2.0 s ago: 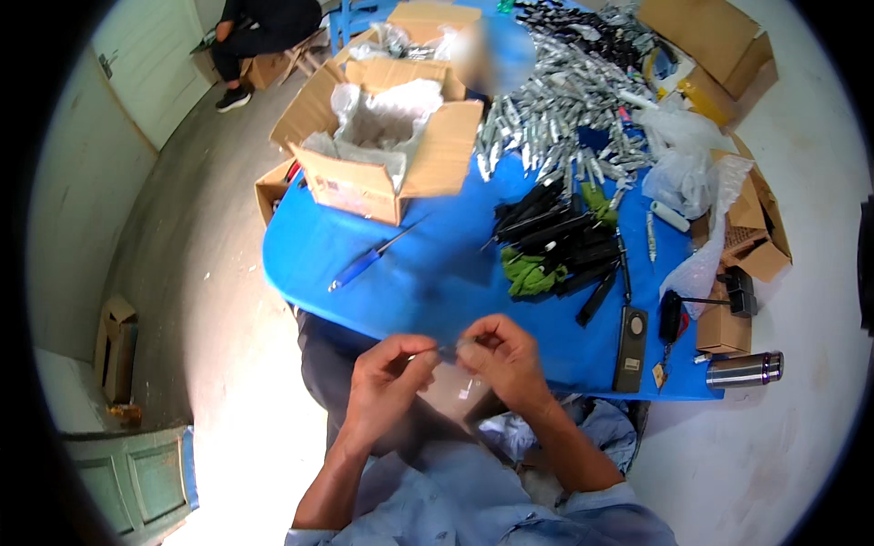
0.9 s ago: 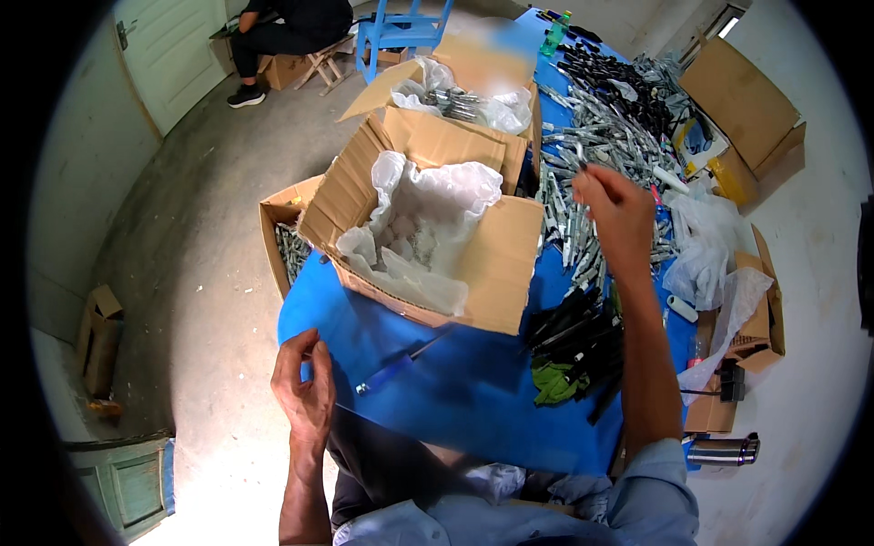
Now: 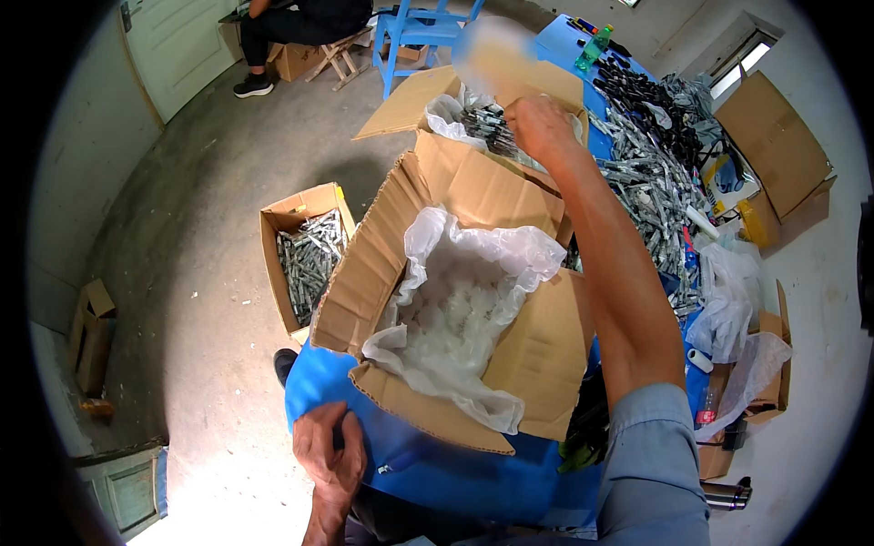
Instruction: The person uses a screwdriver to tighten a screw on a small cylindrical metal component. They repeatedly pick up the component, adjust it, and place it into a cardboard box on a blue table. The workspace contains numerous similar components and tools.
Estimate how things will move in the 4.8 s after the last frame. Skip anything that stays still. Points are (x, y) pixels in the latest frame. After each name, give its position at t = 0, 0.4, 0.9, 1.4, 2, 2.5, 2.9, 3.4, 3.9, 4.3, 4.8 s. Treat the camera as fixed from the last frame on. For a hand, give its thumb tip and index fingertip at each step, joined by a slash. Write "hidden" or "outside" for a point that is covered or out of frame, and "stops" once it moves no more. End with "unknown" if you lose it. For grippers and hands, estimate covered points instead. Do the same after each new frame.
black cylindrical component with metal shaft: hidden hidden hidden hidden (593, 390) (568, 501) (476, 525) (457, 518) (448, 518) stops
left hand: (344, 419)/(341, 409) (342, 420)/(340, 412) (332, 402)/(327, 394) (326, 393)/(327, 384) (332, 388)/(324, 372) (372, 450)/(364, 432) (438, 515)/(455, 494) (424, 516)/(435, 496) (425, 518)/(435, 497) (425, 517)/(435, 497) (434, 526)/(441, 507)
right hand: (520, 124)/(516, 129) (516, 131)/(506, 129) (645, 204)/(644, 180) (587, 474)/(593, 461) (571, 427)/(573, 413) (556, 531)/(567, 534) outside (485, 539)/(486, 518) (468, 534)/(449, 508) (464, 535)/(445, 511) (455, 536)/(435, 512)

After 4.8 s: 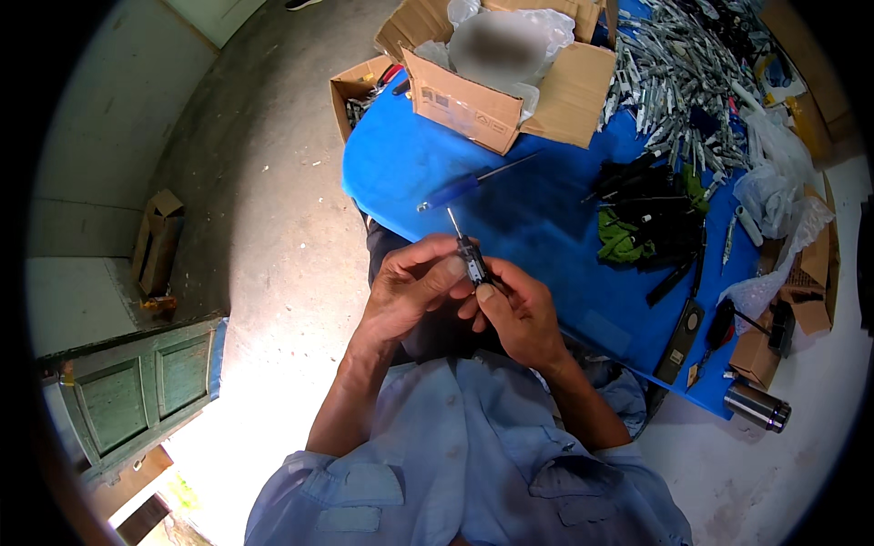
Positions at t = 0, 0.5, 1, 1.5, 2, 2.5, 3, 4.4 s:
black cylindrical component with metal shaft: (477, 266) (476, 268) (520, 240) (535, 216) (494, 205) (493, 209) stops
blue-handled screwdriver: (474, 180) (474, 180) (474, 180) (454, 193) (413, 268) (437, 261) stops
left hand: (460, 261)/(471, 246) (461, 264)/(474, 248) (443, 229)/(433, 207) (436, 216)/(430, 193) (399, 304)/(393, 279) (419, 301)/(421, 267) (416, 300)/(422, 269) (406, 293)/(426, 258)
right hand: (481, 289)/(466, 263) (481, 292)/(464, 268) (520, 255)/(509, 233) (534, 221)/(526, 204) (492, 214)/(480, 192) (491, 222)/(479, 194) stops

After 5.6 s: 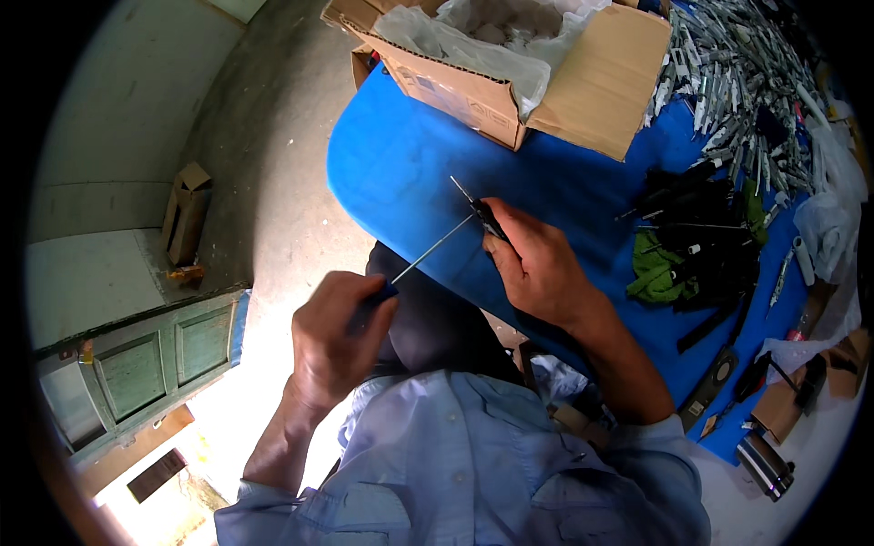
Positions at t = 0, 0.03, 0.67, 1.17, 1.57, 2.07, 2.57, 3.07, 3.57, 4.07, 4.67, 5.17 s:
left hand: (388, 307)/(378, 284) (388, 307)/(380, 284) (382, 287)/(374, 276) (379, 277)/(391, 273) (392, 300)/(382, 274) (379, 281)/(382, 271) (383, 296)/(380, 271) (390, 307)/(381, 281) (386, 283)/(397, 283) (397, 300)/(387, 276) (391, 281)/(402, 278) (394, 294)/(393, 278)

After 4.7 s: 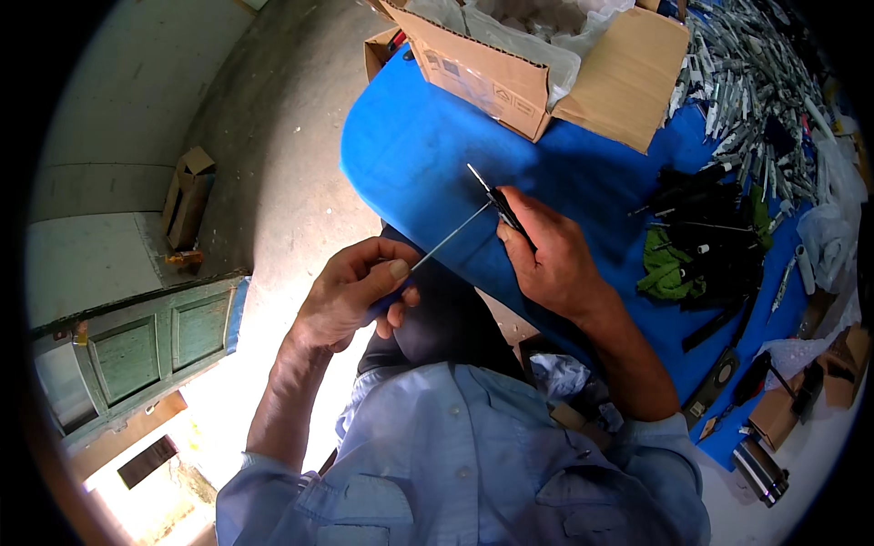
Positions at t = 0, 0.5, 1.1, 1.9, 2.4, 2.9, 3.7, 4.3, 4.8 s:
left hand: (404, 265)/(413, 264) (405, 279)/(405, 262) (413, 282)/(407, 259) (414, 284)/(406, 257) (412, 271)/(411, 257) (403, 273)/(398, 253) (402, 275)/(405, 258) (399, 276)/(398, 259) (404, 281)/(397, 259)

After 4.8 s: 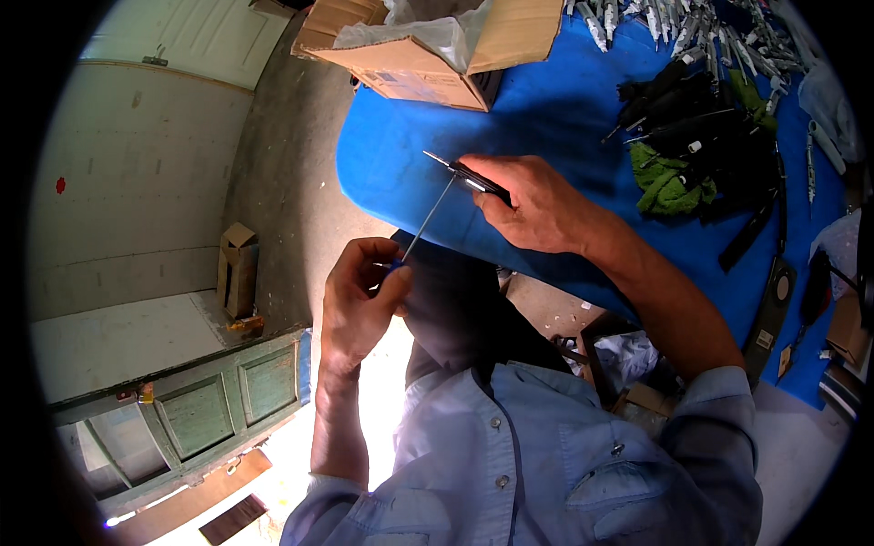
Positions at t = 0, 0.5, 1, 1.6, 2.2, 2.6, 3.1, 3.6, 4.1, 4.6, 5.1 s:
left hand: (406, 268)/(399, 252) (396, 271)/(393, 252) (394, 284)/(381, 249) (374, 267)/(379, 256) (371, 263)/(382, 254) (380, 266)/(385, 261) (401, 275)/(391, 255) (377, 258)/(401, 261) (412, 277)/(396, 258) (405, 270)/(398, 254) (385, 256)/(408, 259)

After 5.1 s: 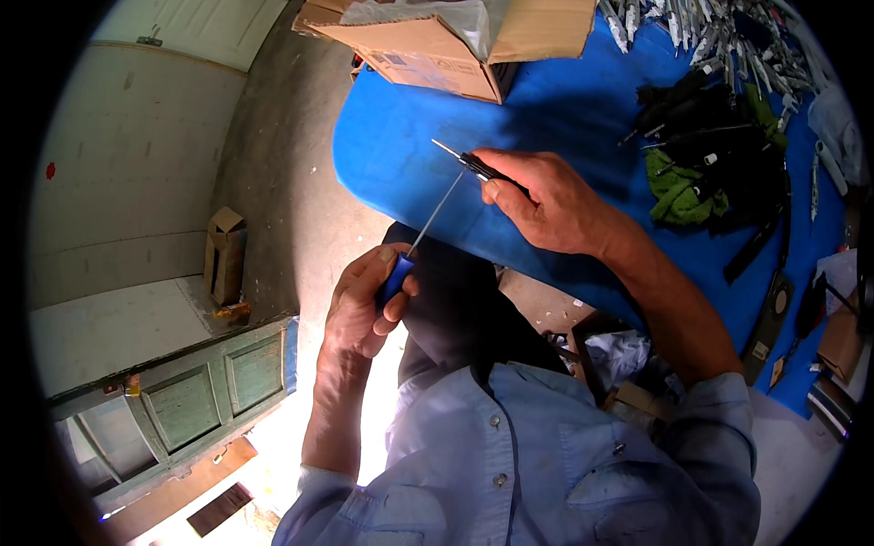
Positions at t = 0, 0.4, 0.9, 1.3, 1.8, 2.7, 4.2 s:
left hand: (385, 251)/(408, 255) (414, 276)/(397, 253) (404, 264)/(407, 258) (396, 253)/(414, 257) (410, 276)/(395, 256) (419, 275)/(406, 256) (409, 274)/(395, 258)

